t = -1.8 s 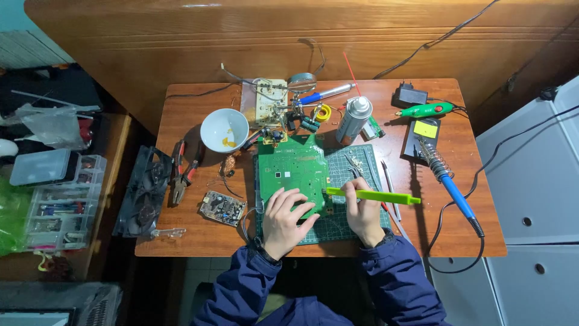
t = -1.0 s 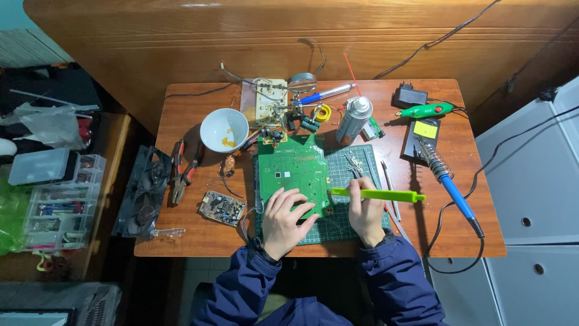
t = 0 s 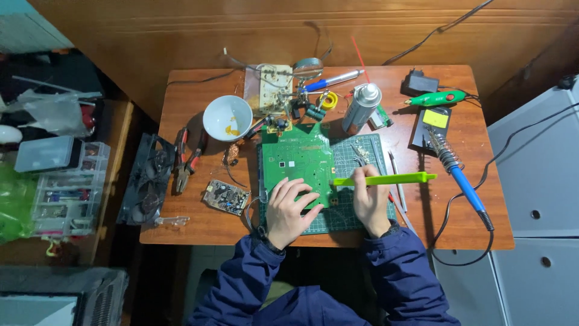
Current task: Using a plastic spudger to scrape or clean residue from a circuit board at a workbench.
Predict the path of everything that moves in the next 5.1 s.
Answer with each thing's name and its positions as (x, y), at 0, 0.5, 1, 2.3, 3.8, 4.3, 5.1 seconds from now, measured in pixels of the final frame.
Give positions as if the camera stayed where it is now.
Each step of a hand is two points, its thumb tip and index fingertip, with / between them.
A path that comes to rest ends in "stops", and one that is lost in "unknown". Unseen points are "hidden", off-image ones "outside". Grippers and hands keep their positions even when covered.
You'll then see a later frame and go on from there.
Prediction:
lime green plastic spudger: (384, 179) (387, 182) (371, 163) (376, 169) (377, 176) stops
right hand: (359, 168)/(352, 179) (361, 171)/(353, 181) (353, 159)/(347, 173) (352, 159)/(346, 172) (355, 158)/(348, 169) (351, 159)/(345, 167) (351, 159)/(344, 167)

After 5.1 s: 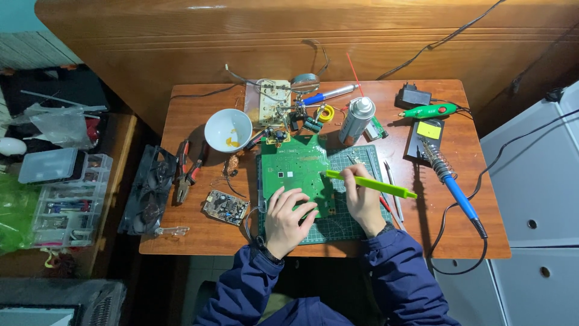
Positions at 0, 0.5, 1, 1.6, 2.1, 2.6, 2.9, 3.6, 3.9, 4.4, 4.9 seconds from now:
right hand: (348, 169)/(341, 177) (348, 168)/(342, 176) (351, 169)/(345, 178) (356, 169)/(347, 181) (352, 170)/(344, 184) (359, 169)/(349, 183) (354, 168)/(345, 183) (355, 170)/(347, 183) stops

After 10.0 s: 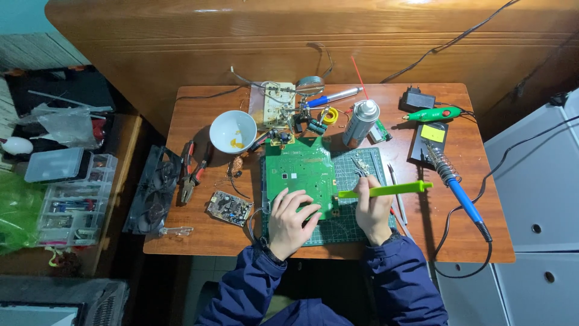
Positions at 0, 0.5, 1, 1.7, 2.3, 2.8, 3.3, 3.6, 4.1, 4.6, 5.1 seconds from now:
lime green plastic spudger: (385, 190) (380, 187) (375, 188) (378, 188) (378, 190) (374, 187) (367, 193) (368, 191) (372, 192) (374, 192) (380, 190)
right hand: (365, 178)/(354, 193) (361, 178)/(353, 192) (357, 180)/(349, 194) (362, 180)/(354, 196) (359, 181)/(351, 199) (357, 181)/(351, 198) (345, 184)/(341, 200) (349, 183)/(344, 200) (348, 183)/(343, 198) (352, 182)/(347, 198) (359, 180)/(352, 197)

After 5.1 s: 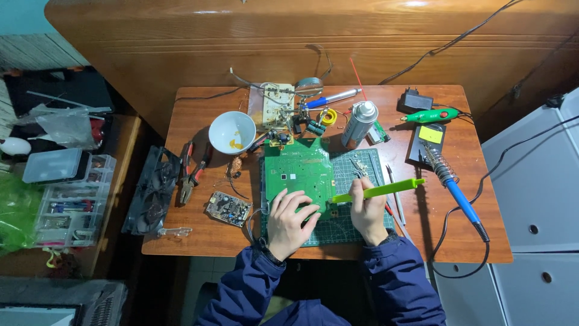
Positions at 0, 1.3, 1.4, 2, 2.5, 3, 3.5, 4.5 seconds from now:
right hand: (358, 181)/(350, 197) (353, 179)/(347, 194) (357, 177)/(350, 193) (358, 178)/(351, 192) (354, 178)/(348, 187) (360, 178)/(352, 191) (349, 183)/(345, 198) (345, 184)/(341, 197)

